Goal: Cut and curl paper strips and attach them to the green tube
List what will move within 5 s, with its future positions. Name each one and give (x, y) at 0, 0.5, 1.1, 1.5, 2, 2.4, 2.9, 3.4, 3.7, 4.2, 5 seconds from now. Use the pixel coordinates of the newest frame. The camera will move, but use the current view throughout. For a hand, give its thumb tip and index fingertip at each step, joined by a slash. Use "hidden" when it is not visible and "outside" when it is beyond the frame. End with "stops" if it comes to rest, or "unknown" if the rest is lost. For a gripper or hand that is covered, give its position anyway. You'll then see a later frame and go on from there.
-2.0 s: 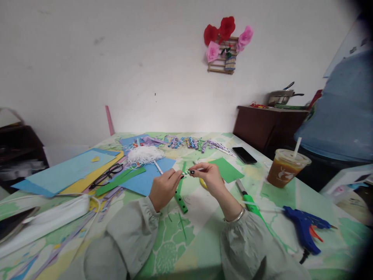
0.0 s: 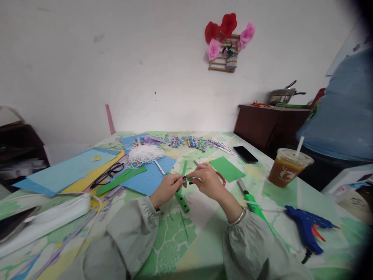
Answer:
thin white curling stick: (193, 179) (195, 180) (183, 182) (183, 184) (179, 182) (181, 180) (187, 180) (193, 179) stops
left hand: (187, 178)/(186, 188) (189, 176)/(185, 181) (187, 184)/(185, 179) (189, 184)/(190, 188) (186, 178)/(186, 182) (184, 176)/(185, 181) (185, 180)/(188, 183) (181, 177)/(183, 180) stops

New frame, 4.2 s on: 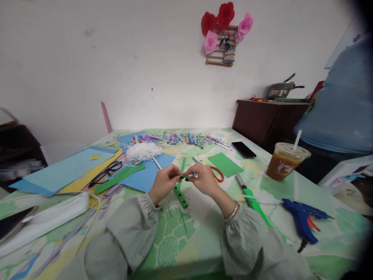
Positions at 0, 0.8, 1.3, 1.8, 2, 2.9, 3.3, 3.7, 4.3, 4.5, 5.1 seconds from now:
thin curled green paper strip: (184, 177) (184, 176) (183, 176) (182, 174) (183, 174) (181, 175) (181, 177) (181, 174) (181, 172) (179, 170) (175, 166)
thin white curling stick: (191, 176) (191, 175) (190, 174) (189, 173) (189, 173) (188, 175) (187, 178) (187, 176) (185, 168) (179, 167) (176, 161)
left hand: (182, 178)/(181, 176) (180, 176)/(182, 178) (180, 175)/(182, 178) (178, 175)/(184, 174) (178, 175)/(182, 176) (177, 176)/(179, 176) (178, 179)/(180, 181) (181, 177)/(179, 181) (181, 174)/(178, 181) (181, 169)/(176, 179) (178, 164)/(172, 178)
right hand: (189, 177)/(183, 177) (191, 176)/(188, 176) (191, 175)/(187, 175) (188, 173)/(185, 175) (187, 175)/(186, 175) (186, 175)/(184, 177) (186, 178)/(185, 180) (185, 178)/(180, 173) (189, 174)/(187, 159) (186, 174)/(185, 161) (184, 173)/(183, 164)

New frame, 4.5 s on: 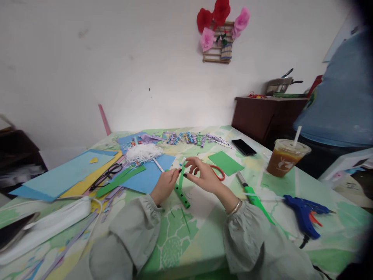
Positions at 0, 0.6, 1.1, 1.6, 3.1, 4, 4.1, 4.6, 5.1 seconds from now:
thin curled green paper strip: (180, 170) (175, 167) (179, 173) (183, 180) (185, 183) (184, 176) (185, 175) (189, 177) (204, 185)
thin white curling stick: (180, 168) (176, 162) (185, 169) (193, 176) (176, 190) (175, 189) (176, 188) (196, 165) (218, 174)
left hand: (182, 169)/(177, 180) (179, 165)/(174, 179) (186, 178)/(182, 186) (187, 181)/(185, 187) (187, 183)/(182, 191) (186, 175)/(183, 186) (186, 175)/(183, 184) (194, 184)/(189, 189) (185, 176)/(183, 178)
right hand: (187, 175)/(186, 161) (185, 173)/(184, 164) (185, 169)/(187, 171) (182, 178)/(185, 184) (186, 177)/(184, 182) (188, 170)/(184, 173) (190, 167)/(186, 162) (198, 157)/(196, 156) (219, 149)/(216, 152)

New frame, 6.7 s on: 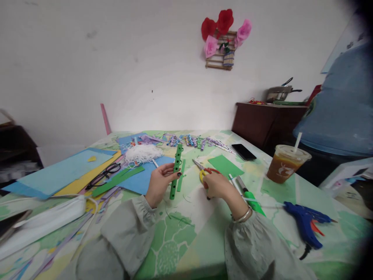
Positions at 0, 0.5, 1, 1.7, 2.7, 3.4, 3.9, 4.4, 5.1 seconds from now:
green paper tube with black dots: (176, 171) (180, 171) (181, 174) (182, 175) (181, 173) (182, 172) (184, 172) (185, 171) (186, 170)
left hand: (182, 173)/(177, 165) (182, 172)/(182, 169) (184, 173)/(183, 170) (188, 179)/(184, 173) (187, 178)/(180, 169) (186, 178)/(181, 171) (185, 174)/(188, 171) (183, 174)/(186, 170) (185, 176)/(185, 170)
right hand: (211, 196)/(205, 192) (192, 176)/(190, 174) (189, 179)/(188, 175) (191, 173)/(190, 170) (196, 173)/(194, 168) (191, 173)/(191, 167) (191, 171)/(187, 169) (193, 171)/(189, 172) (190, 175)/(183, 175)

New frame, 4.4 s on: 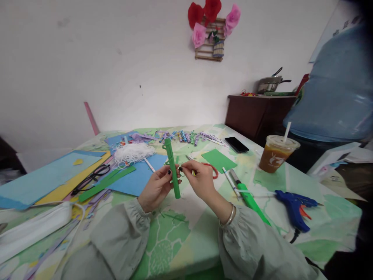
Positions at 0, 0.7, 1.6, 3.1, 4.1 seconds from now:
green paper tube with black dots: (173, 168) (173, 167) (172, 167) (158, 160) (159, 163)
thin curled green paper strip: (180, 171) (178, 174) (178, 178) (172, 179) (163, 177)
left hand: (174, 171)/(177, 167) (176, 173)/(176, 167) (177, 172)/(176, 167) (168, 165)/(164, 161) (162, 164)/(162, 162)
right hand: (184, 167)/(180, 169) (182, 172)/(175, 172) (180, 173)/(175, 170) (174, 181)/(175, 180) (171, 189)/(166, 185)

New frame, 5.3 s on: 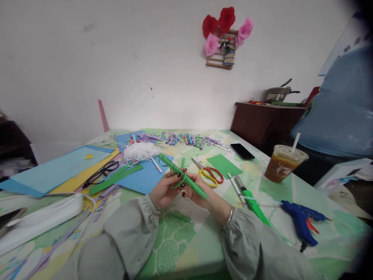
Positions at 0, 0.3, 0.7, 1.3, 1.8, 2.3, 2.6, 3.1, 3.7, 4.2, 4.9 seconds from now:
green paper tube with black dots: (182, 176) (179, 172) (167, 162) (168, 161) (172, 164) (176, 171) (176, 175) (180, 163) (186, 165) (185, 167) (177, 164)
thin curled green paper strip: (180, 182) (180, 181) (185, 172) (181, 178) (175, 177) (179, 184) (179, 188) (180, 186) (181, 179) (182, 181) (177, 180)
left hand: (183, 175)/(183, 171) (180, 172)/(181, 169) (173, 164)/(170, 162) (175, 165)/(170, 163) (178, 167)/(174, 164) (182, 176)/(184, 174) (182, 180)/(181, 177) (185, 178)/(186, 168) (186, 177)/(187, 170) (185, 175)/(187, 169) (182, 171)/(182, 167)
right hand: (182, 184)/(179, 178) (183, 180)/(184, 177) (191, 173)/(189, 169) (181, 182)/(186, 175) (186, 171)/(184, 171) (186, 174)/(179, 180) (181, 182)/(178, 184) (183, 175)/(186, 180) (185, 174)/(188, 177) (181, 176)/(186, 177) (193, 186)/(196, 176)

